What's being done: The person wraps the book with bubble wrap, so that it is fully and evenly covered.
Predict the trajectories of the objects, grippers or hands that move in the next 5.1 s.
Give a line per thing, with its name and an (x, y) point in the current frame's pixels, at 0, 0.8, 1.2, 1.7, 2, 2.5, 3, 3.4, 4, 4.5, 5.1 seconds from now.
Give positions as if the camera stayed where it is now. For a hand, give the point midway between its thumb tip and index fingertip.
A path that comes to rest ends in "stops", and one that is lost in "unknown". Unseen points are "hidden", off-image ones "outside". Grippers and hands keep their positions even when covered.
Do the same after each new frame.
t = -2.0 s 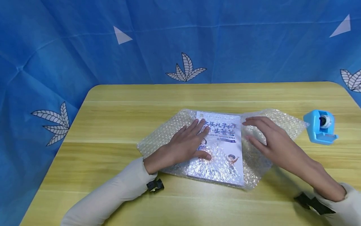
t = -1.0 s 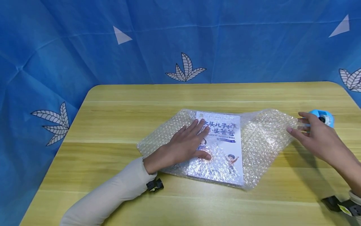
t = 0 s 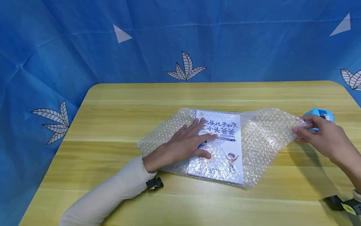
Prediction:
clear bubble wrap sheet: (220, 146) (220, 146) (218, 145) (213, 145) (212, 145) (208, 146) (207, 146) stops
right hand: (298, 123) (289, 121) (276, 117) (252, 114) (235, 113) (218, 111) (212, 113) (211, 119) (212, 123) (211, 124) (217, 132)

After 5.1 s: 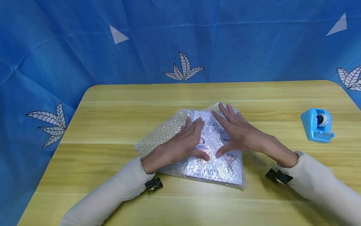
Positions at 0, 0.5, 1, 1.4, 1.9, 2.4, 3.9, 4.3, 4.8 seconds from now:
left hand: (208, 138) (208, 139) (208, 140) (204, 138) (189, 135) (164, 134) (153, 134) (154, 132) (170, 125)

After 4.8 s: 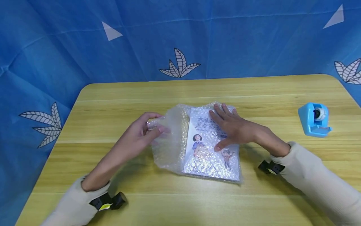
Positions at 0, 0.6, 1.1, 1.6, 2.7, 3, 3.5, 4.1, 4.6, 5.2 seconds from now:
clear bubble wrap sheet: (199, 142) (209, 142) (211, 143) stops
left hand: (166, 123) (196, 132) (208, 134) (210, 138) (214, 151) (214, 160) (214, 158) (213, 153) (210, 148) (207, 143)

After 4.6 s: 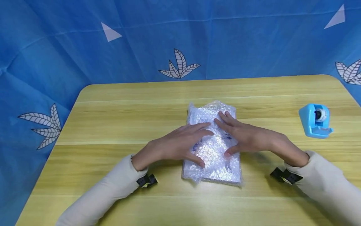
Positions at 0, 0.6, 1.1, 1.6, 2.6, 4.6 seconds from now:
right hand: (219, 136) (219, 135) (221, 134) (231, 134) (257, 136) (324, 123)

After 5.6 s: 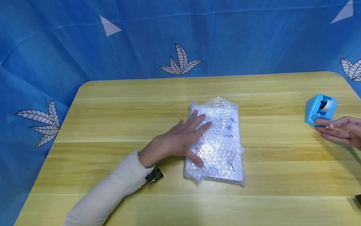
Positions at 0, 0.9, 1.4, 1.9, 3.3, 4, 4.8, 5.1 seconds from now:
piece of clear tape: hidden hidden hidden hidden (292, 117) (260, 125) (218, 118) (215, 118)

